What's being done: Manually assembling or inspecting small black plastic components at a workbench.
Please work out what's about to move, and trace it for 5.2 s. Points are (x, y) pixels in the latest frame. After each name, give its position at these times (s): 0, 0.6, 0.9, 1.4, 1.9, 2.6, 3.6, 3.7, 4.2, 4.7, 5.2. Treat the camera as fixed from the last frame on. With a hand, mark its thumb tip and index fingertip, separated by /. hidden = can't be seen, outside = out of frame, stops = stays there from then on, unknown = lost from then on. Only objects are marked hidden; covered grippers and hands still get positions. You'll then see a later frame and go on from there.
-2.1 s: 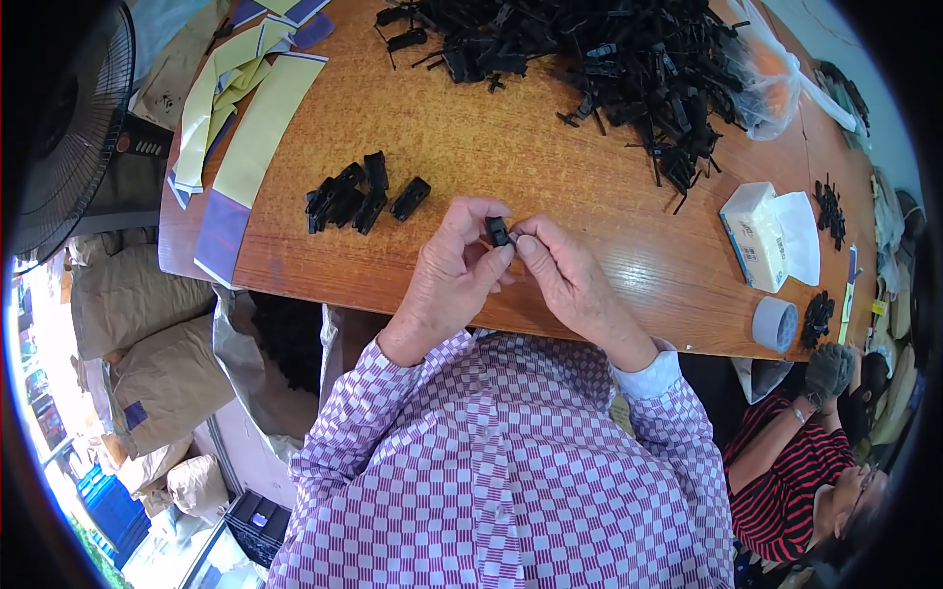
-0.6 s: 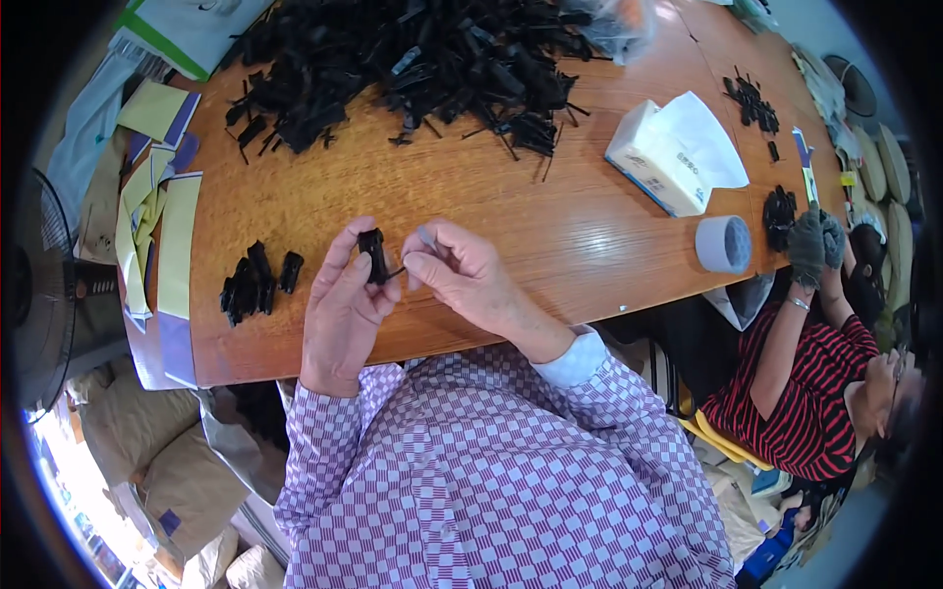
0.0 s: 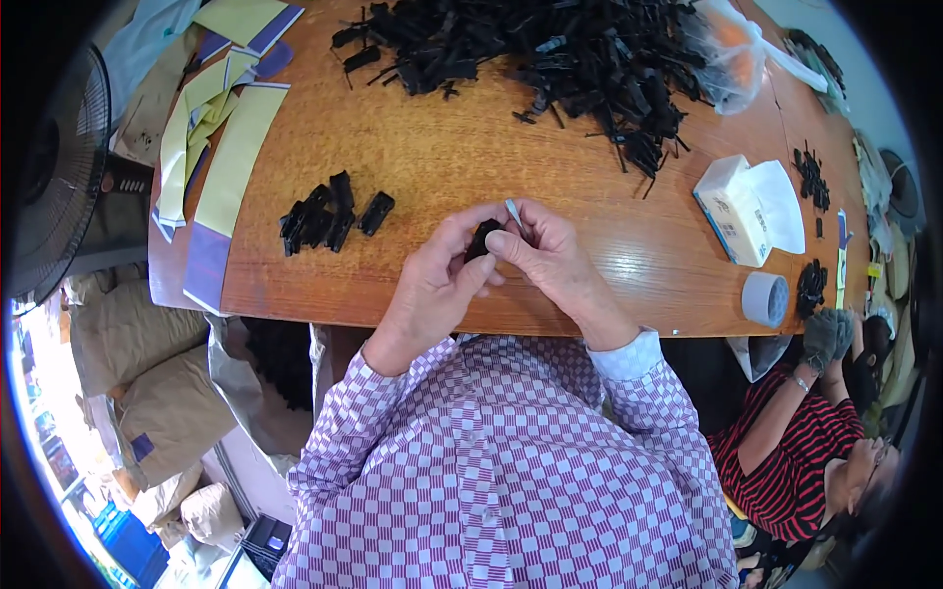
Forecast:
small metal trimming blade: (513, 212) (459, 223) (453, 222) (533, 173) (589, 140) hidden hidden hidden hidden hidden hidden
black plastic component: (483, 240) (449, 224) (443, 225) (469, 197) (504, 137) hidden hidden hidden hidden hidden hidden
handful of trimmed black plastic components: (330, 215) (330, 215) (330, 215) (330, 215) (330, 215) (330, 215) (301, 230) (290, 236) (259, 288) hidden hidden
left hand: (492, 256)/(501, 211) (453, 235)/(455, 200) (445, 234)/(449, 203) (480, 200)/(489, 177) (506, 140)/(492, 129) (451, 114)/(438, 99) (392, 188)/(384, 171) (375, 195)/(366, 177) (327, 235)/(317, 227) (295, 367)/(281, 357) (316, 314)/(300, 290)
right hand: (490, 235)/(489, 229) (467, 221)/(448, 216) (456, 227)/(442, 217) (534, 188)/(511, 184) (592, 150)/(571, 146) unknown

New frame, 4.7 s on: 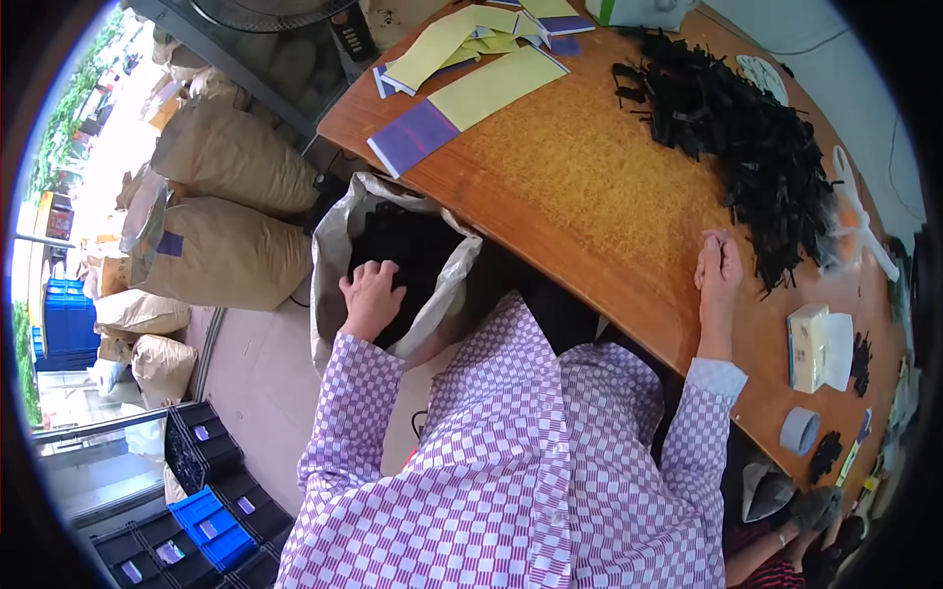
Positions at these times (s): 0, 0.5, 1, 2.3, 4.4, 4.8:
black plastic component: hidden hidden hidden hidden (624, 180) (604, 206)
left hand: (399, 283)/(392, 266) (433, 260)/(435, 230) (408, 277)/(410, 252) (656, 143)/(666, 118) (614, 118)/(637, 133) (587, 206)/(595, 183)
right hand: (712, 238)/(703, 235) (699, 233)/(697, 230) (701, 235)/(699, 246) (617, 179)/(622, 175) (634, 149)/(628, 152) (612, 194)/(609, 206)

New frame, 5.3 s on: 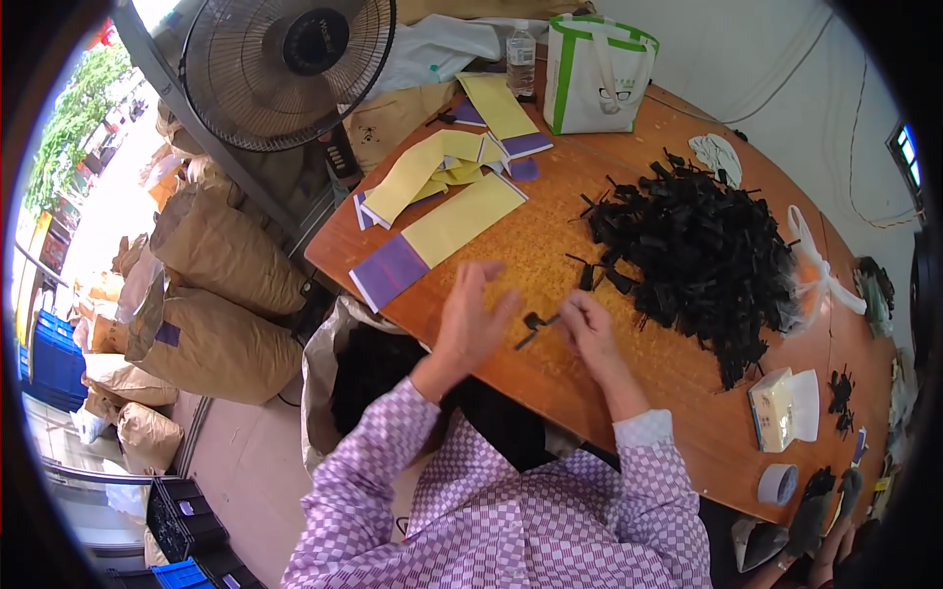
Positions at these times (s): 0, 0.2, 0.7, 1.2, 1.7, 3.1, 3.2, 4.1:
small metal trimming blade: (540, 290) (528, 280) (531, 290) (533, 296) (528, 296) (517, 283) stops
white tote bag with green trim: (597, 80) (597, 80) (597, 80) (597, 80) (597, 80) (569, 30) (552, 16) (594, 68)
black plastic component: (532, 321) (492, 317) (496, 317) (501, 315) (500, 313) (485, 302) stops
left hand: (513, 291)/(500, 268) (467, 203)/(455, 185) (446, 132)/(438, 120) (485, 94)/(488, 91) (531, 110)/(524, 104) outside outside (590, 53)/(591, 40)
right hand: (562, 304)/(563, 318) (527, 285)/(531, 301) (525, 295)/(521, 307) (527, 300)/(520, 312) (524, 300)/(514, 309) (507, 282)/(504, 302) stops

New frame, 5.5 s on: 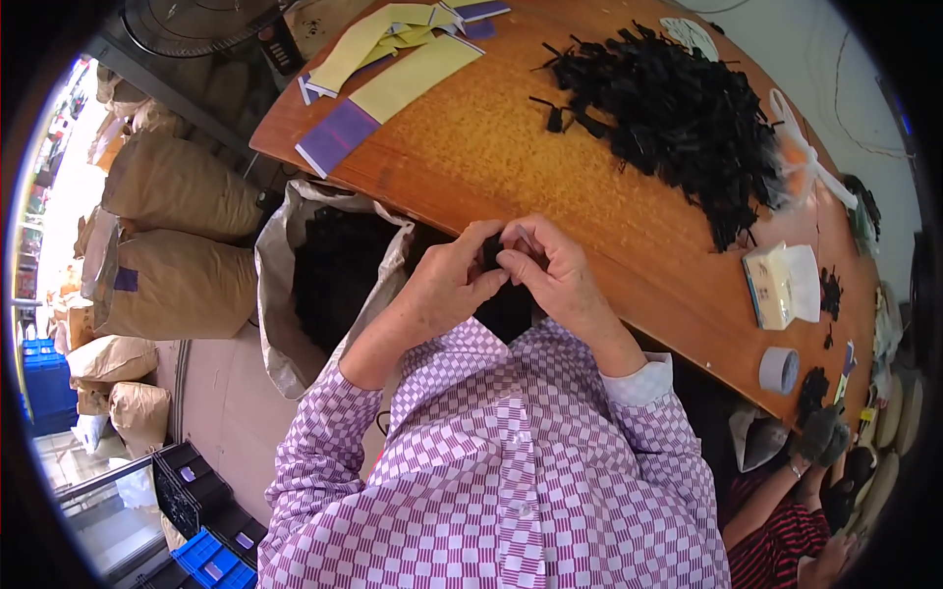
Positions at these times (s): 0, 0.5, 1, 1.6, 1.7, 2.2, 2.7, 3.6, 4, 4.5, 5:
small metal trimming blade: hidden (508, 269) (507, 272) (546, 267) (546, 270) (541, 277) (551, 273) (524, 269) hidden hidden hidden
black plastic component: (491, 252) (491, 269) (496, 272) (482, 260) (479, 264) (510, 300) (515, 288) (513, 272) (500, 250) (500, 293) (548, 243)
left hand: (502, 276)/(498, 228) (501, 288)/(503, 255) (502, 289)/(503, 260) (476, 258)/(488, 226) (475, 265)/(489, 227) (509, 296)/(529, 270) (521, 307)/(537, 267) (514, 283)/(529, 247) (498, 270)/(509, 234) (503, 276)/(508, 263) (551, 211)/(556, 220)
right hand: (503, 256)/(505, 252) (519, 273)/(510, 281) (510, 284)/(510, 287) (531, 273)/(515, 264) (527, 277)/(514, 266) (529, 292)/(506, 278) (529, 278)/(520, 268) (532, 268)/(511, 257) (510, 258)/(496, 251) (623, 283)/(619, 271) (711, 271)/(723, 262)

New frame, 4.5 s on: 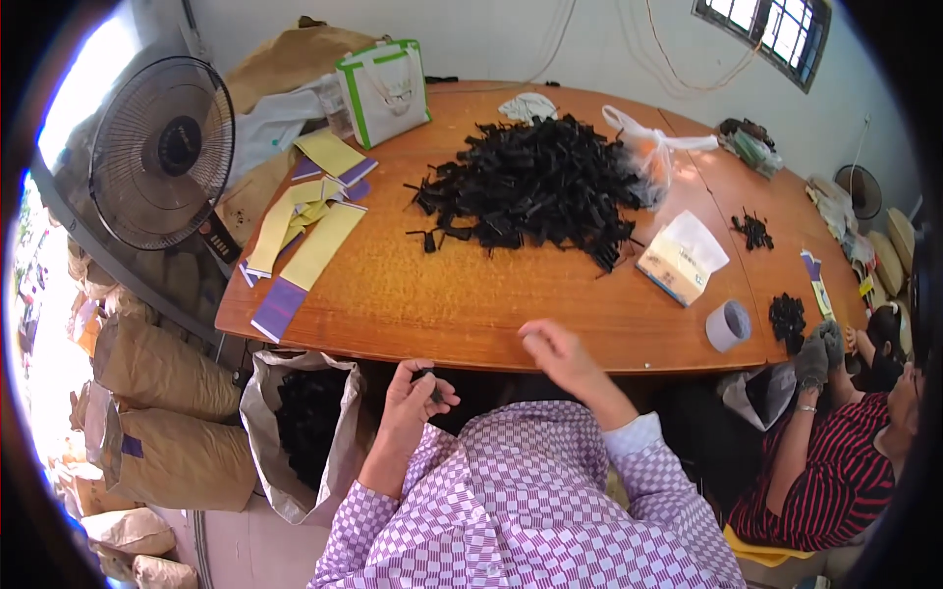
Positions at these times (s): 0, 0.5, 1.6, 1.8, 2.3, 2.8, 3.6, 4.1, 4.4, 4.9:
small metal trimming blade: hidden hidden (527, 292) (514, 293) (492, 305) (492, 300) (495, 288) (493, 292) (492, 295) (427, 304)
black plastic component: (432, 389) (449, 335) hidden hidden hidden hidden (457, 342) hidden hidden hidden
black plastic component: hidden hidden (510, 299) (493, 305) (486, 309) (484, 303) (479, 308) (485, 302) (488, 294) (422, 305)
left hand: (428, 375)/(430, 364) (441, 311)/(449, 316) (521, 320)/(512, 287) (504, 318)/(496, 292) (490, 322)/(486, 294) (491, 314)/(484, 287) (472, 299)/(485, 286) (491, 312)/(493, 284) (487, 305)/(489, 279) (421, 314)/(421, 290)
right hand: (528, 340)/(523, 334) (608, 292)/(616, 277) (518, 296)/(514, 301) (508, 297)/(505, 302) (495, 306)/(492, 313) (495, 301)/(488, 311) (485, 297)/(480, 297) (499, 290)/(488, 295) (499, 290)/(484, 292) (432, 298)/(425, 295)

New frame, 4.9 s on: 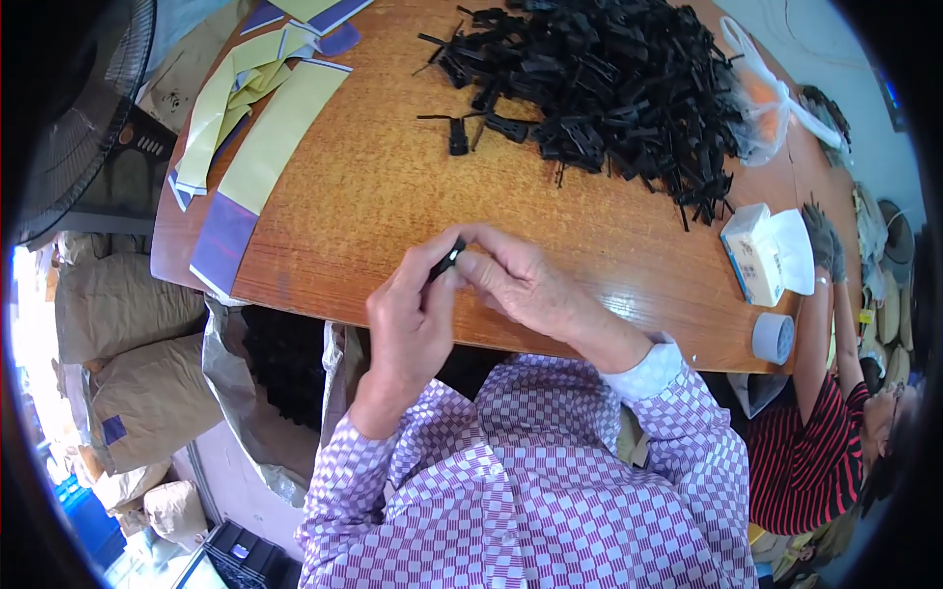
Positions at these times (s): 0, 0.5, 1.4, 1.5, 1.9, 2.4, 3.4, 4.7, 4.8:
small metal trimming blade: (454, 256) (472, 132) (552, 274) (543, 271) (506, 260) (498, 248) (575, 243) hidden hidden
black plastic component: (457, 137) (467, 127) (522, 272) (517, 267) (495, 258) (467, 245) (546, 266) hidden hidden
left hand: (442, 274)/(447, 236) (272, 345)/(258, 318) (521, 274)/(524, 247) (521, 275)/(519, 242) (498, 275)/(495, 242) (483, 255)/(470, 224) (546, 283)/(558, 234) (255, 350)/(249, 326) (255, 347)/(249, 323)
right hand: (465, 254)/(449, 234) (468, 149)/(491, 135) (546, 287)/(541, 249) (548, 281)/(543, 249) (512, 268)/(504, 270) (503, 254)/(495, 251) (560, 256)/(541, 244) (709, 231)/(723, 220) (702, 230)/(715, 220)

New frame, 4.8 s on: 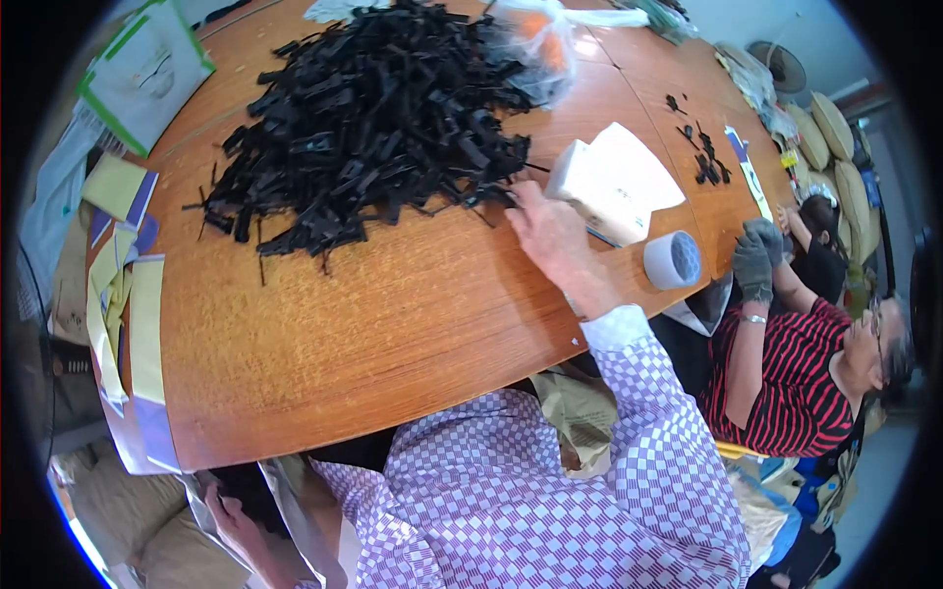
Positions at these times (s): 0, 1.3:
black plastic component: (502, 194) (295, 397)
left hand: (222, 501)/(208, 485) (310, 403)/(293, 385)
right hand: (518, 208)/(528, 189) (305, 404)/(308, 398)

